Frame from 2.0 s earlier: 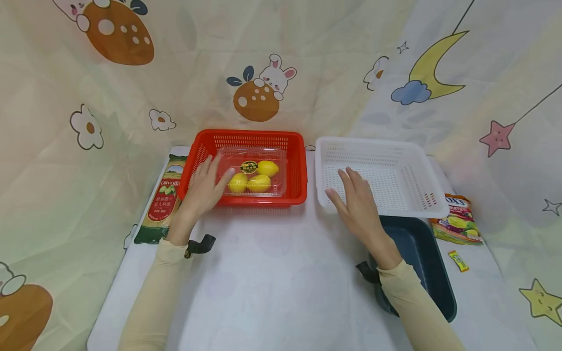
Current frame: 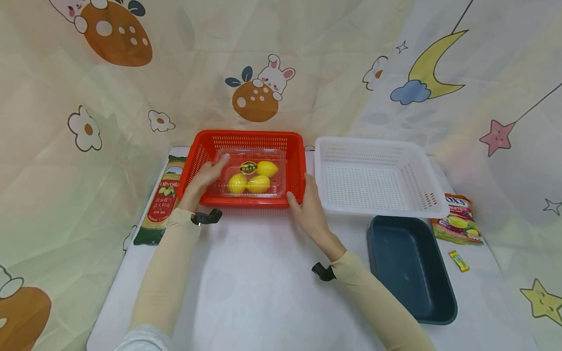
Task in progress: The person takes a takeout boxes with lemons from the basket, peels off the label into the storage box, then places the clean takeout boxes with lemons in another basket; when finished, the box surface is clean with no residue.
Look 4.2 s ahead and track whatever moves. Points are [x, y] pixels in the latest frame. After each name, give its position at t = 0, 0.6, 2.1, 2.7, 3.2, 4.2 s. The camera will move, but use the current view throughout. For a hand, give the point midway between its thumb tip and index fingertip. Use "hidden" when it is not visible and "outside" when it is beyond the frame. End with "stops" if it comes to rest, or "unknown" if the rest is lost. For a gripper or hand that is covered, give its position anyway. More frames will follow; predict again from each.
clear plastic takeout box with lemons: [251, 173] [251, 173] [250, 164] [247, 159] [243, 172] [239, 228]
round black and yellow label: [248, 168] [248, 168] [249, 158] [247, 152] [242, 164] [235, 223]
left hand: [227, 162] [226, 163] [223, 152] [219, 143] [208, 151] [206, 203]

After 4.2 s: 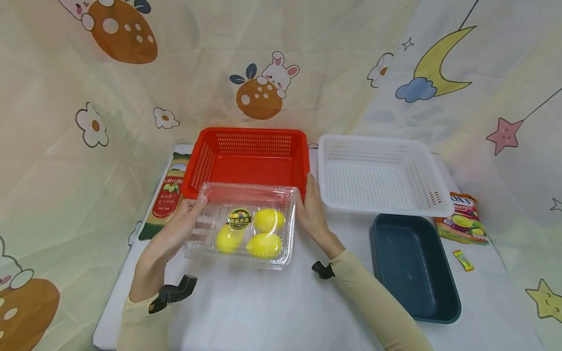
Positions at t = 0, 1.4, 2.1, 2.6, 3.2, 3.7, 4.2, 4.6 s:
clear plastic takeout box with lemons: [242, 224] [254, 252] [262, 251] stops
round black and yellow label: [239, 219] [251, 247] [260, 247] stops
left hand: [210, 199] [219, 237] [226, 236] [226, 237] [225, 236] [225, 227] [225, 227] unknown
right hand: [304, 181] [303, 180] [303, 180] [302, 180] [303, 180] [302, 186] [307, 199] [294, 218]

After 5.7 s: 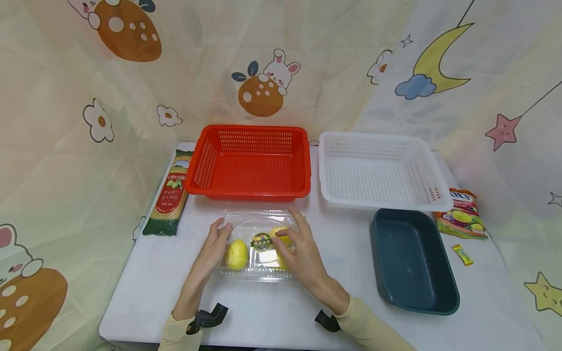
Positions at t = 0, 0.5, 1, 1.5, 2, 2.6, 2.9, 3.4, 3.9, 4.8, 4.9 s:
round black and yellow label: [262, 242] [261, 242] [261, 242] [259, 242] [258, 242] [258, 241] [258, 240] [266, 233] [289, 222] [344, 211] [349, 211]
right hand: [276, 240] [272, 244] [271, 243] [268, 244] [265, 244] [266, 240] [266, 239] [275, 232] [301, 220] [358, 210] [363, 211]

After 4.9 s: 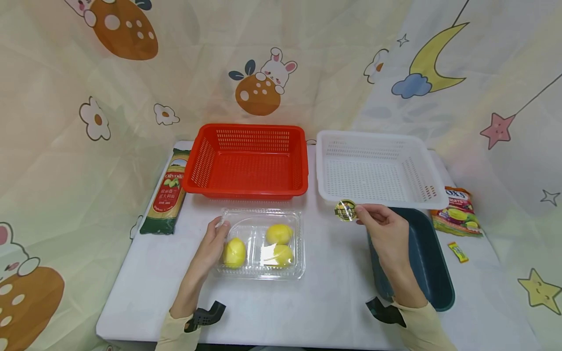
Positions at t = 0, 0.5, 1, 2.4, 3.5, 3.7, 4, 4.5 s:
round black and yellow label: [346, 210] [382, 219] [401, 231] [389, 237] stops
right hand: [360, 209] [398, 218] [417, 231] [402, 236] stops

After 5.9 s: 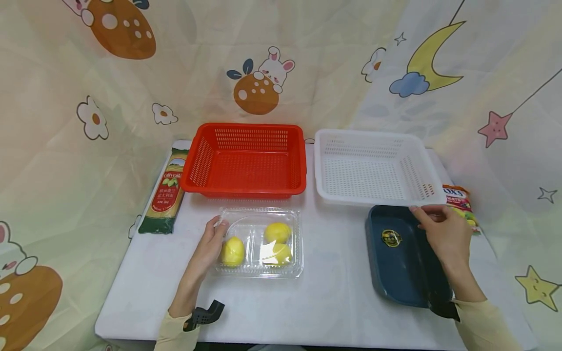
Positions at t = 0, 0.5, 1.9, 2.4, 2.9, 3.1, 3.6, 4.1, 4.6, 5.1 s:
clear plastic takeout box with lemons: [259, 243] [259, 243] [258, 244] [259, 243] [260, 244] [261, 244] [262, 243] [272, 243] [284, 233] [300, 208]
right hand: [423, 208] [451, 178] [445, 172] [442, 173] unknown

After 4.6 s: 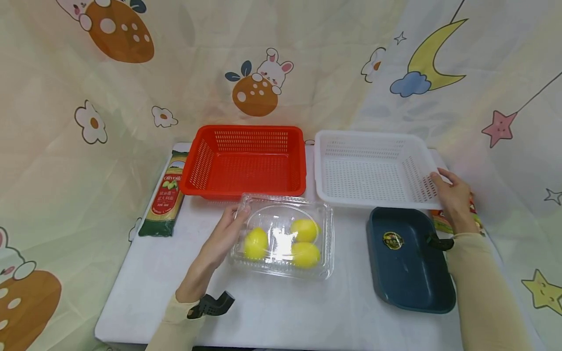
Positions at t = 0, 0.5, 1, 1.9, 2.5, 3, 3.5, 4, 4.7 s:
clear plastic takeout box with lemons: [284, 236] [300, 211] [320, 183] [359, 163] [374, 164] [375, 164] [374, 167] stops
left hand: [249, 208] [264, 182] [283, 156] [320, 139] [333, 136] [338, 143] [337, 147] stops

